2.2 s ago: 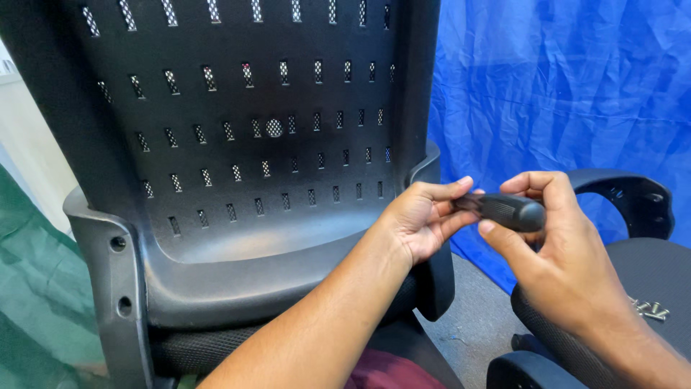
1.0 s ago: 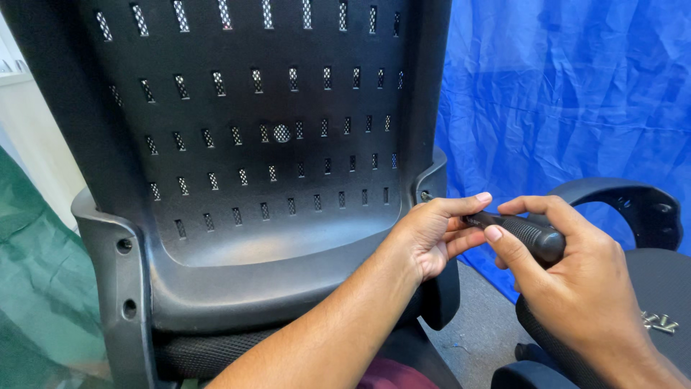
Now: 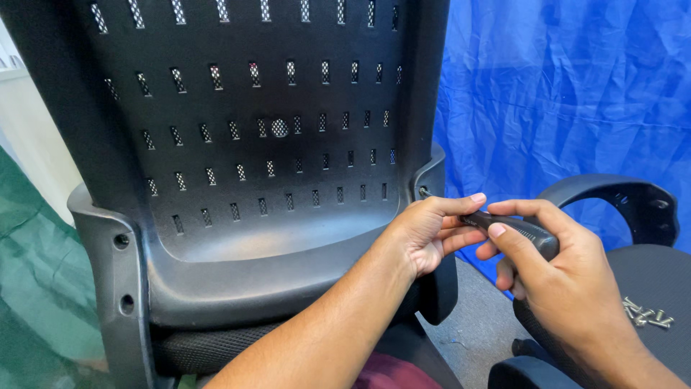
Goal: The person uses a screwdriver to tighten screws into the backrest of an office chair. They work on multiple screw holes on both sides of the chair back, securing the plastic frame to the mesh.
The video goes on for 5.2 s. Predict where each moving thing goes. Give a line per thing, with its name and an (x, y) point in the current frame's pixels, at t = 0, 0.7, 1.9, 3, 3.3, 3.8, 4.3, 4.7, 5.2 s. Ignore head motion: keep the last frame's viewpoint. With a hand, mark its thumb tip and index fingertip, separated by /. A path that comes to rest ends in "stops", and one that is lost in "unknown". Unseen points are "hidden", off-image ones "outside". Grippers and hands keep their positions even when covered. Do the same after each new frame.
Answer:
left hand: (478, 197)/(480, 207) (480, 196)/(475, 215) (456, 197)/(465, 195) (473, 201)/(476, 210) (466, 201)/(473, 206) (464, 197)/(474, 193) (471, 200)/(474, 203) (471, 201)/(473, 207) (461, 210)/(469, 202)
right hand: (497, 230)/(487, 216) (506, 257)/(474, 233) (490, 217)/(494, 206) (487, 245)/(489, 218) (496, 240)/(488, 209) (482, 228)/(488, 202) (481, 228)/(499, 199) (490, 240)/(492, 216) (489, 236)/(497, 215)

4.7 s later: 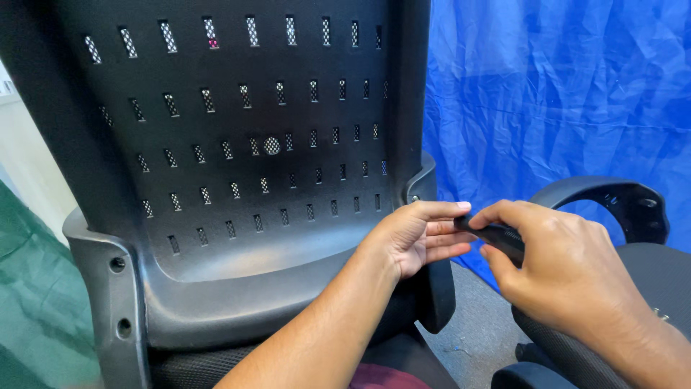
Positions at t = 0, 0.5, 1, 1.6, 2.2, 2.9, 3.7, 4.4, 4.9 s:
black-handled screwdriver: (491, 233) (493, 231) (489, 236) (482, 243) (486, 255) (487, 243) (481, 236) (482, 245) (467, 244)
left hand: (462, 208)/(465, 213) (453, 217)/(460, 209) (466, 211)/(468, 218) (447, 241)/(460, 224) (424, 217)/(411, 204) (428, 209)/(402, 205) (422, 207)/(403, 203) (459, 242)/(467, 221) (449, 231)/(454, 216)
right hand: (481, 247)/(482, 223) (481, 242)/(488, 220) (487, 247)/(472, 223) (488, 264)/(486, 239) (491, 274)/(479, 263) (500, 267)/(490, 231) (486, 258)/(488, 224) (478, 260)/(473, 225) (514, 241)/(468, 257)

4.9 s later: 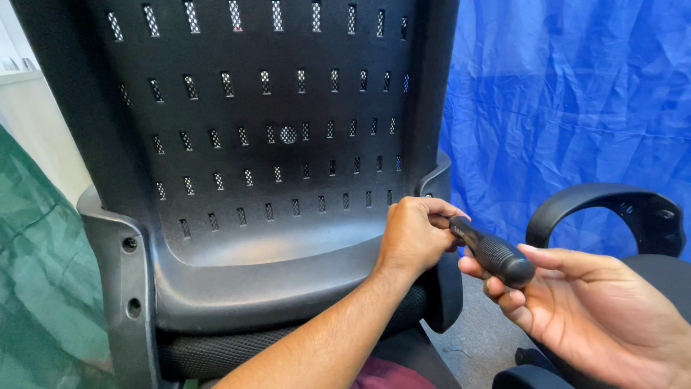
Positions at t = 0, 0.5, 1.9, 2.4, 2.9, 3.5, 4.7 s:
left hand: (462, 231)/(468, 215) (464, 226)/(470, 216) (448, 213)/(459, 208) (448, 210)/(455, 202) (443, 208)/(448, 199) (443, 212)/(446, 203) (455, 219)/(448, 204)
right hand: (530, 244)/(481, 258) (519, 227)/(472, 253) (516, 242)/(461, 249) (506, 237)/(453, 249) (507, 235)/(455, 248) (505, 246)/(461, 251) (513, 262)/(456, 265)

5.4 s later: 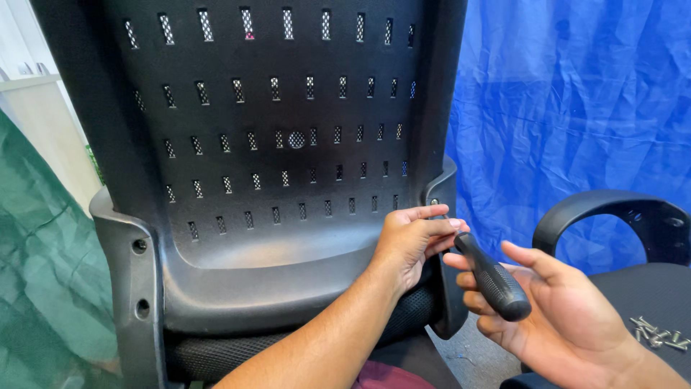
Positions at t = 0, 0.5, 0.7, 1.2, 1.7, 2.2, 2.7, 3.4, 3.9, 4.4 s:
black-handled screwdriver: (478, 260) (469, 264) (465, 258) (502, 258) (516, 219) (515, 168) (503, 162) (537, 269) (571, 300) (690, 312)
left hand: (454, 220)/(446, 207) (453, 224)/(453, 207) (447, 222)/(450, 202) (468, 229)/(465, 208) (500, 248)/(471, 193) (500, 238)/(459, 174) (435, 216)/(432, 191) (502, 242)/(494, 244) (535, 312)/(527, 305) (467, 300)/(456, 294)
right hand: (503, 252)/(452, 265) (485, 255)/(437, 265) (476, 245)/(432, 253) (510, 281)/(503, 262) (528, 232)/(540, 200) (530, 174)/(557, 129) (523, 154)/(531, 121) (500, 258)/(491, 233) (535, 308)/(541, 297) (646, 325)/(649, 313)

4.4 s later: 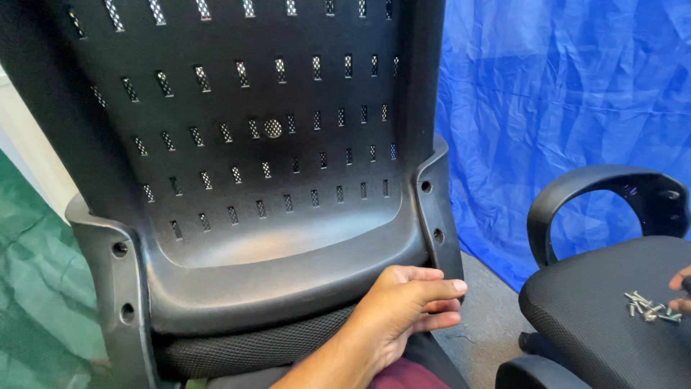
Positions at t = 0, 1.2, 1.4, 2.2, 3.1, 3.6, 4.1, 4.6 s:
black-handled screwdriver: (687, 285) (662, 305) (671, 311) (606, 240) (512, 282) (514, 282) (507, 272) (512, 271)
left hand: (461, 285)/(451, 278) (472, 287)/(465, 271) (471, 288)/(462, 269) (468, 276)/(465, 272) (470, 243)/(480, 252) (472, 246)/(480, 251) (464, 238)/(475, 246) (465, 237)/(475, 246)
right hand: (642, 300)/(645, 288) (636, 303)/(651, 289) (633, 304)/(649, 293) (662, 208)/(660, 193) (532, 340)/(570, 310) (539, 325)/(569, 304) (593, 295)/(551, 271) (550, 270)/(526, 294)

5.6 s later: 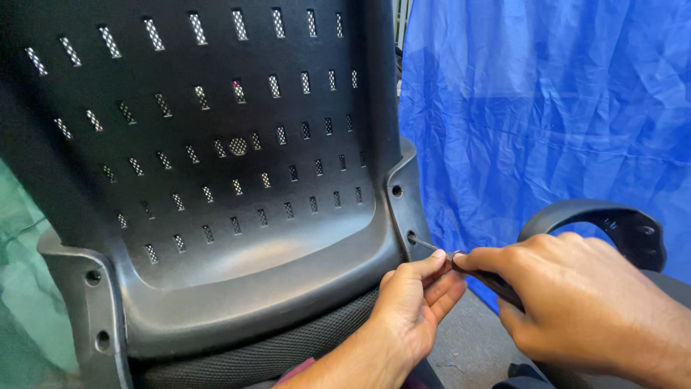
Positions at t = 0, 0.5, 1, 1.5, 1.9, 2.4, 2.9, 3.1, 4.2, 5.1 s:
left hand: (438, 251)/(445, 255) (449, 242)/(445, 259) (442, 247)/(442, 250) (445, 253)/(449, 253) (467, 242)/(462, 251) (459, 245)/(455, 249) (453, 243)/(451, 247) (457, 243)/(459, 250) (453, 260)/(464, 262) (468, 245)/(470, 260)
right hand: (497, 299)/(466, 261) (503, 303)/(497, 275) (507, 277)/(473, 307) (486, 303)/(475, 274) (528, 311)/(478, 266) (521, 263)/(509, 295) (502, 307)/(477, 258) (520, 306)/(480, 256) (511, 301)/(483, 281) (497, 297)/(488, 262)

